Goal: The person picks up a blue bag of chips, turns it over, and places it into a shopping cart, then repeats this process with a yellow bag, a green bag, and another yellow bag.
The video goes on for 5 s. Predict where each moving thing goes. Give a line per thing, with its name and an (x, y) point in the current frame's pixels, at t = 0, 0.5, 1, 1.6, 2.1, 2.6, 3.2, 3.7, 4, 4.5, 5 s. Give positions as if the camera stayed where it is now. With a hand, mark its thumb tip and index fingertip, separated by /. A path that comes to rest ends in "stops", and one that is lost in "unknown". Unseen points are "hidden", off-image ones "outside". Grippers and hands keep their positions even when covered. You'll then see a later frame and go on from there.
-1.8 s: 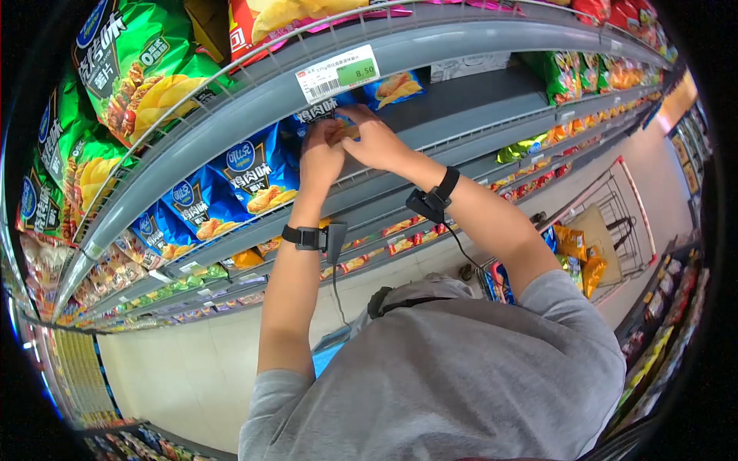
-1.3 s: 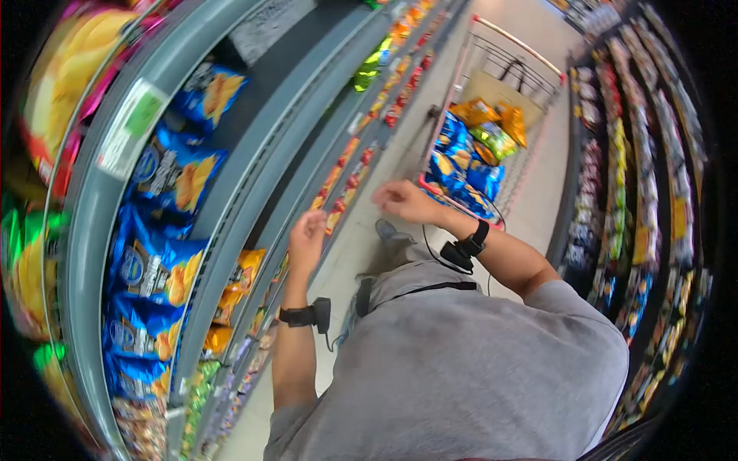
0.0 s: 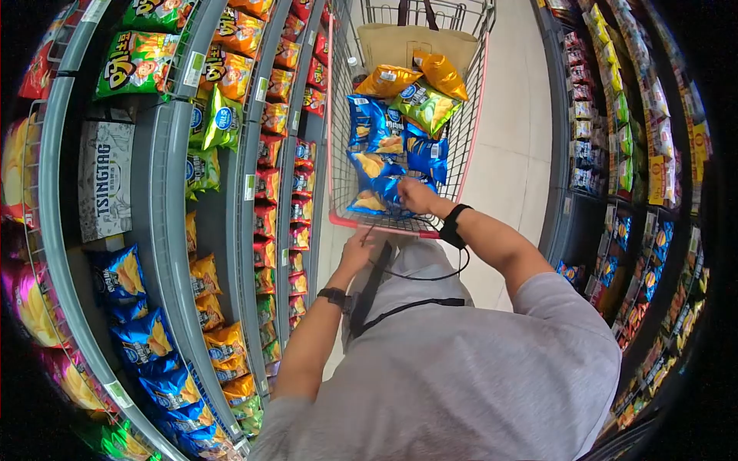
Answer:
blue chip bag: (390, 188) (400, 245) (254, 390) (216, 352) (207, 331) (241, 347) (239, 327) (203, 317) (205, 311) (212, 305) (195, 294)
left hand: (374, 246)/(370, 229) (407, 267)/(413, 252) (288, 370)/(254, 336) (226, 338)/(221, 324) (190, 332)/(177, 315) (257, 352)/(250, 320) (247, 342)/(243, 318) (231, 334)/(208, 316) (221, 327)/(209, 308) (218, 333)/(210, 309) (221, 331)/(197, 312)
right hand: (404, 202)/(404, 196) (448, 215)/(453, 218) (254, 354)/(252, 349) (235, 330)/(225, 297) (240, 313)/(223, 293) (255, 316)/(254, 308) (277, 316)/(269, 306) (220, 319)/(214, 287) (209, 309)/(206, 276) (203, 288)/(215, 283) (195, 294)/(194, 270)

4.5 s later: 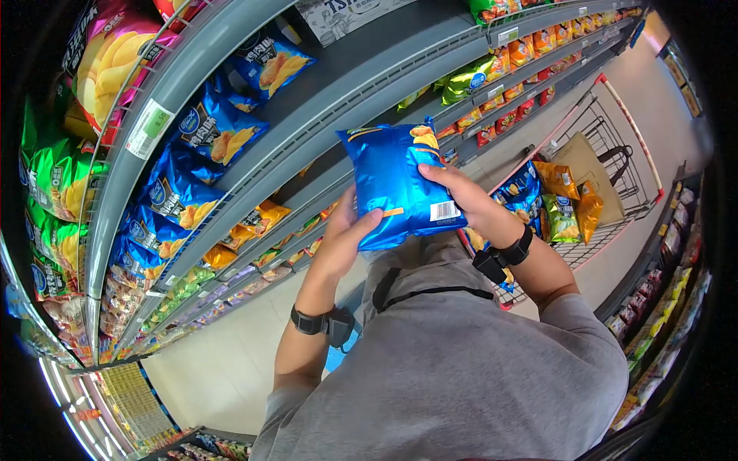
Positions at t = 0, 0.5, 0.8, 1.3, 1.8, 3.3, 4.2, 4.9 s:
blue chip bag: (400, 184) (398, 159) (378, 102) (273, 102) (268, 78) stops
green chip bag: (560, 218) (560, 218) (560, 218) (560, 218) (560, 218) (563, 218) (474, 205) (322, 245)
left hand: (380, 209)/(371, 181) (380, 211)/(360, 171) (366, 191)/(332, 142) (266, 119)/(253, 110) (261, 109)/(237, 97) (370, 188)/(374, 184) (424, 203)/(436, 211) (320, 248)/(319, 220)
right hand: (422, 165)/(405, 171) (418, 162)/(411, 143) (385, 140)/(402, 90) (322, 122)/(312, 84) (284, 122)/(277, 86) (556, 234)/(554, 237) (466, 227)/(463, 230) (353, 260)/(360, 237)

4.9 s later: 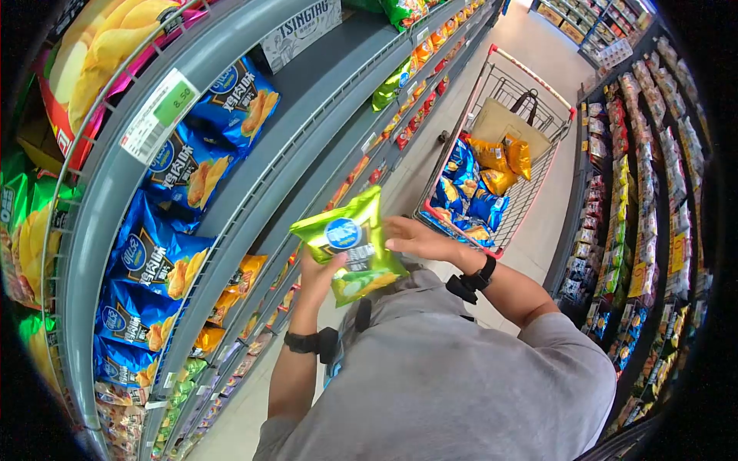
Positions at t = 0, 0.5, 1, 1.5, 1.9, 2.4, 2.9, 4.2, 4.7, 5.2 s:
green chip bag: (349, 245) (360, 250) (437, 162) (450, 161) (437, 166) (446, 163) (454, 166) (427, 128) (378, 106) (362, 115)
left hand: (344, 254)/(328, 231) (354, 247)/(338, 228) (418, 200)/(392, 176) (404, 182)/(394, 170) (416, 193)/(391, 169) (407, 200)/(396, 186) (418, 206)/(412, 178) (415, 158)/(401, 144) (375, 124)/(369, 117) (365, 127)/(357, 134)
right hand: (388, 244)/(378, 227) (376, 249)/(370, 224) (429, 192)/(428, 167) (453, 174)/(438, 148) (439, 182)/(424, 156) (447, 161)/(432, 165) (457, 160)/(438, 167) (440, 146)/(431, 130) (384, 120)/(387, 101) (441, 143)/(442, 142)

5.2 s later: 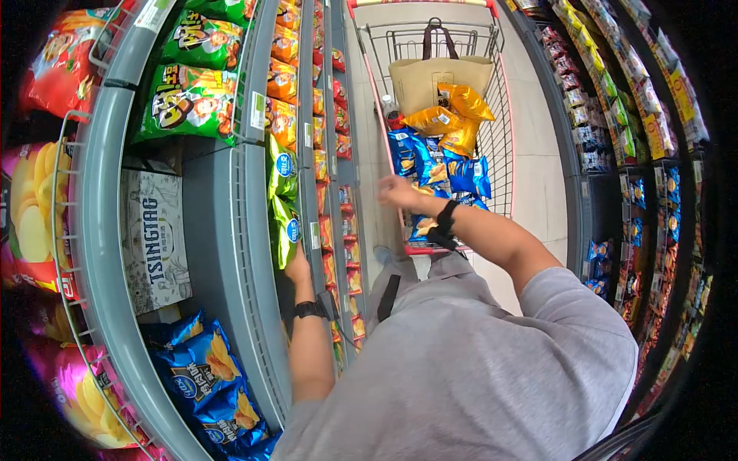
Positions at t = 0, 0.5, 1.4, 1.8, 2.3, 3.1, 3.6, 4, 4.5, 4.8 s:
yellow chip bag: (432, 120) (428, 119) (452, 146) (445, 193) (399, 309) (378, 399) (358, 423) (368, 419) (364, 417) (349, 410)
left hand: (297, 240)/(297, 244) (345, 253)/(317, 248) (448, 158)/(448, 162) (447, 190)/(445, 187) (410, 335)/(380, 323) (373, 435)/(358, 432) (366, 442)/(350, 437) (379, 446)/(354, 442) (367, 443)/(352, 433) (373, 444)/(359, 434)
right hand: (377, 196)/(377, 184) (445, 125)/(446, 116) (489, 152)/(489, 144) (482, 243)/(478, 241) (415, 318)/(393, 287) (379, 428)/(364, 415) (380, 441)/(357, 441) (367, 443)/(351, 431) (370, 439)/(359, 426) (354, 428)/(350, 417)

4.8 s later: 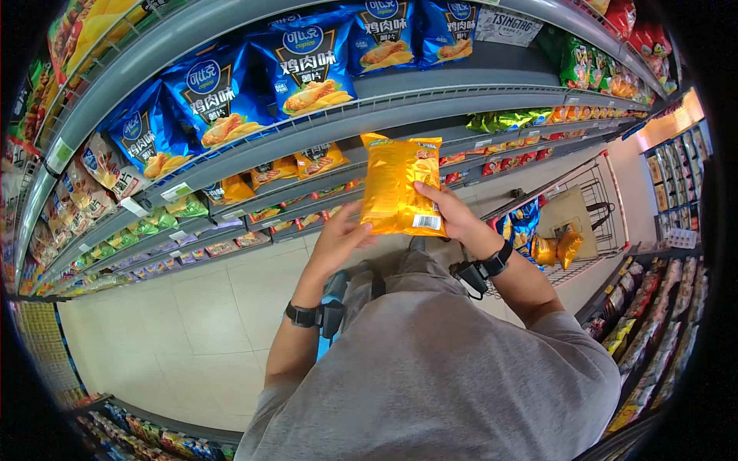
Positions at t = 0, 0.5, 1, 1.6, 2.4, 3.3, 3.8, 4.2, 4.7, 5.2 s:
yellow chip bag: (402, 184) (406, 185) (365, 195) (381, 157) (373, 146) (366, 140) stops
left hand: (370, 224)/(366, 204) (371, 227)/(368, 202) (380, 207)/(371, 190) (388, 175)/(373, 153) (360, 139)/(353, 134) unknown
right hand: (417, 187)/(405, 184) (424, 184)/(412, 183) (395, 224)/(394, 194) (397, 170)/(394, 152) (388, 145)/(386, 138) (641, 263)/(669, 225) (666, 329)/(684, 314) (687, 286)/(693, 276) (569, 240)/(566, 244) (528, 265)/(531, 267)

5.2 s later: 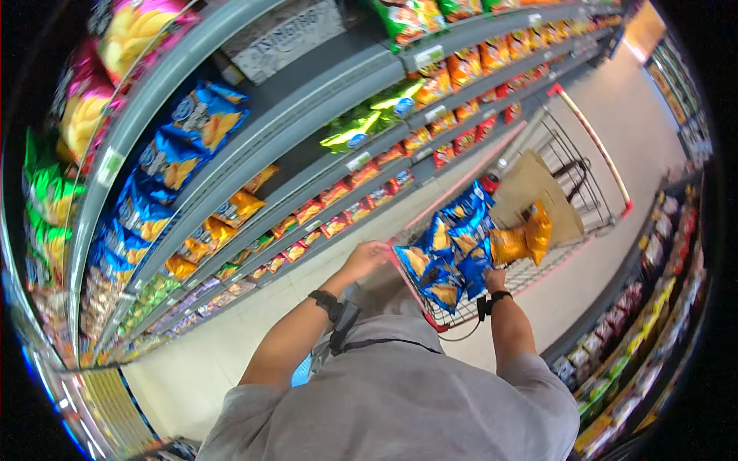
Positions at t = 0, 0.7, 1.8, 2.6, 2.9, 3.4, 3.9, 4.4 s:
blue chip bag: (475, 273) (470, 276) (179, 336) (202, 315) (185, 312) (193, 318) (198, 313) (190, 308)
left hand: (386, 256)/(390, 249) (335, 279)/(341, 272) (189, 341)/(189, 327) (197, 324)/(186, 307) (194, 326)/(187, 306) (185, 322)/(187, 306) (188, 325)/(195, 307) (183, 331)/(182, 312)
right hand: (486, 268)/(493, 269) (482, 258)/(484, 264) (196, 368)/(190, 362) (206, 321)/(212, 299) (200, 333)/(194, 307) (192, 324)/(203, 301) (196, 309)/(208, 298) (192, 297)/(205, 291)

